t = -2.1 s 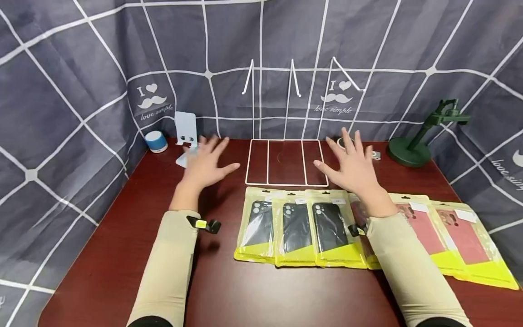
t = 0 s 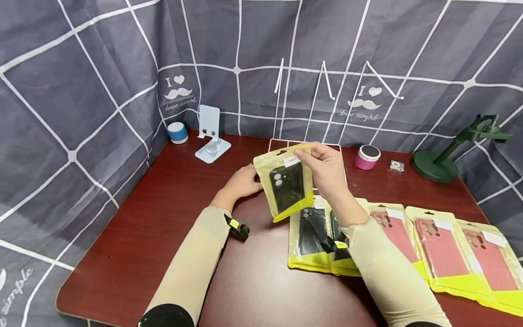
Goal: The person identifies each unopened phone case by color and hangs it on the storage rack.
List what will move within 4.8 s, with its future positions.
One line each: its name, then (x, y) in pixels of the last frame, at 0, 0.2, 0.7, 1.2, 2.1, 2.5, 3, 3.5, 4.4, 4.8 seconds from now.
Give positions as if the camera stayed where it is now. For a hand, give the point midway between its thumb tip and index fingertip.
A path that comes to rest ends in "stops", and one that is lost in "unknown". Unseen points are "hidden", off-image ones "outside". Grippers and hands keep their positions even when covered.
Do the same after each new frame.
black phone case in yellow pouch: (286, 183) (286, 177) (281, 134) (281, 127) (279, 108) (279, 104) stops
right hand: (298, 151) (297, 147) (291, 102) (291, 93) (289, 76) (291, 76) (299, 84) (309, 102) (319, 138) (317, 169)

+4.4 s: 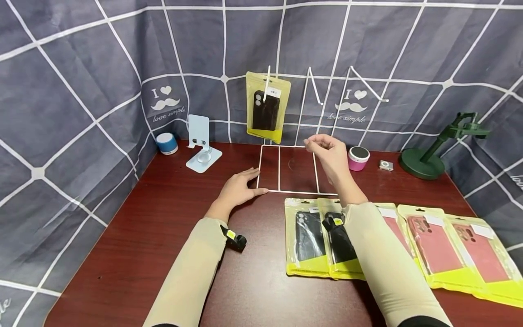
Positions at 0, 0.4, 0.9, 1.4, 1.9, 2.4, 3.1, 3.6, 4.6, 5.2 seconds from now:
black phone case in yellow pouch: (309, 237) (309, 237) (309, 237) (308, 236) (306, 234) (306, 233) (304, 226) (302, 223) (303, 222) (299, 193)
right hand: (309, 142) (309, 173) (314, 205) (318, 205) (318, 199) (317, 198) (319, 191) (320, 189) (321, 189) (319, 164)

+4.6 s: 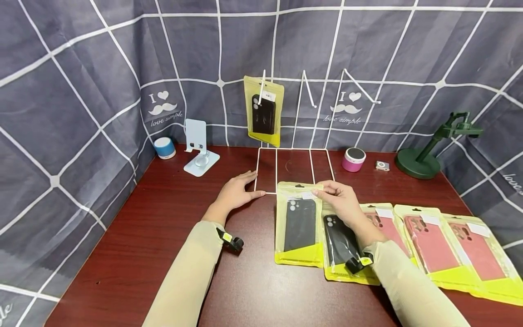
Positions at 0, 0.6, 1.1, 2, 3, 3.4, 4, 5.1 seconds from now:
black phone case in yellow pouch: (300, 223) (295, 194) (264, 143) (263, 138) (263, 117) stops
right hand: (317, 190) (314, 165) (276, 105) (277, 103) (280, 93) (281, 94) (287, 101) (315, 138)

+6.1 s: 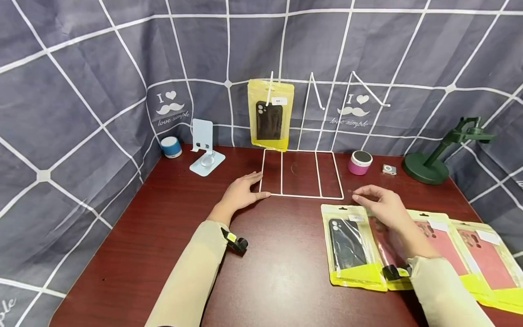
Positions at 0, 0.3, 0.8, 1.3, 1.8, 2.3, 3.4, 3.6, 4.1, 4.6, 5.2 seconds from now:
black phone case in yellow pouch: (349, 245) (349, 245) (349, 245) (348, 245) (343, 235) (340, 228) (341, 217) (342, 215) (335, 196) (299, 182) (268, 157)
right hand: (356, 196) (357, 204) (357, 209) (357, 210) (356, 202) (355, 199) (366, 191) (368, 190) (360, 170) (319, 152) (285, 124)

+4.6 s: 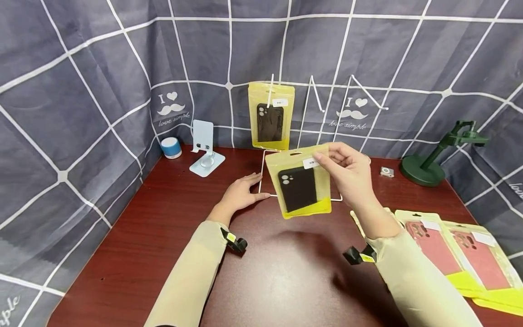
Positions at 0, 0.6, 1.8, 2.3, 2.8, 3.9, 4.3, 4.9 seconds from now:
black phone case in yellow pouch: (299, 183) (269, 159) (267, 140) (268, 126) stops
right hand: (319, 154) (286, 127) (284, 106) (287, 102) (293, 110) (310, 126) (316, 127) (333, 144)

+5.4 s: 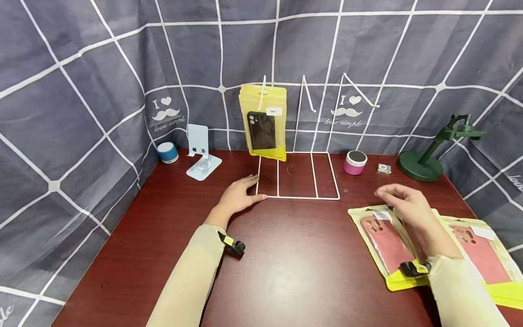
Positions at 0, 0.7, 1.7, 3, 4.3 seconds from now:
pink phone case in yellow pouch: (387, 245) (387, 245) (386, 243) (385, 240) (308, 146)
right hand: (380, 192) (379, 206) (382, 208) (381, 205) (327, 116)

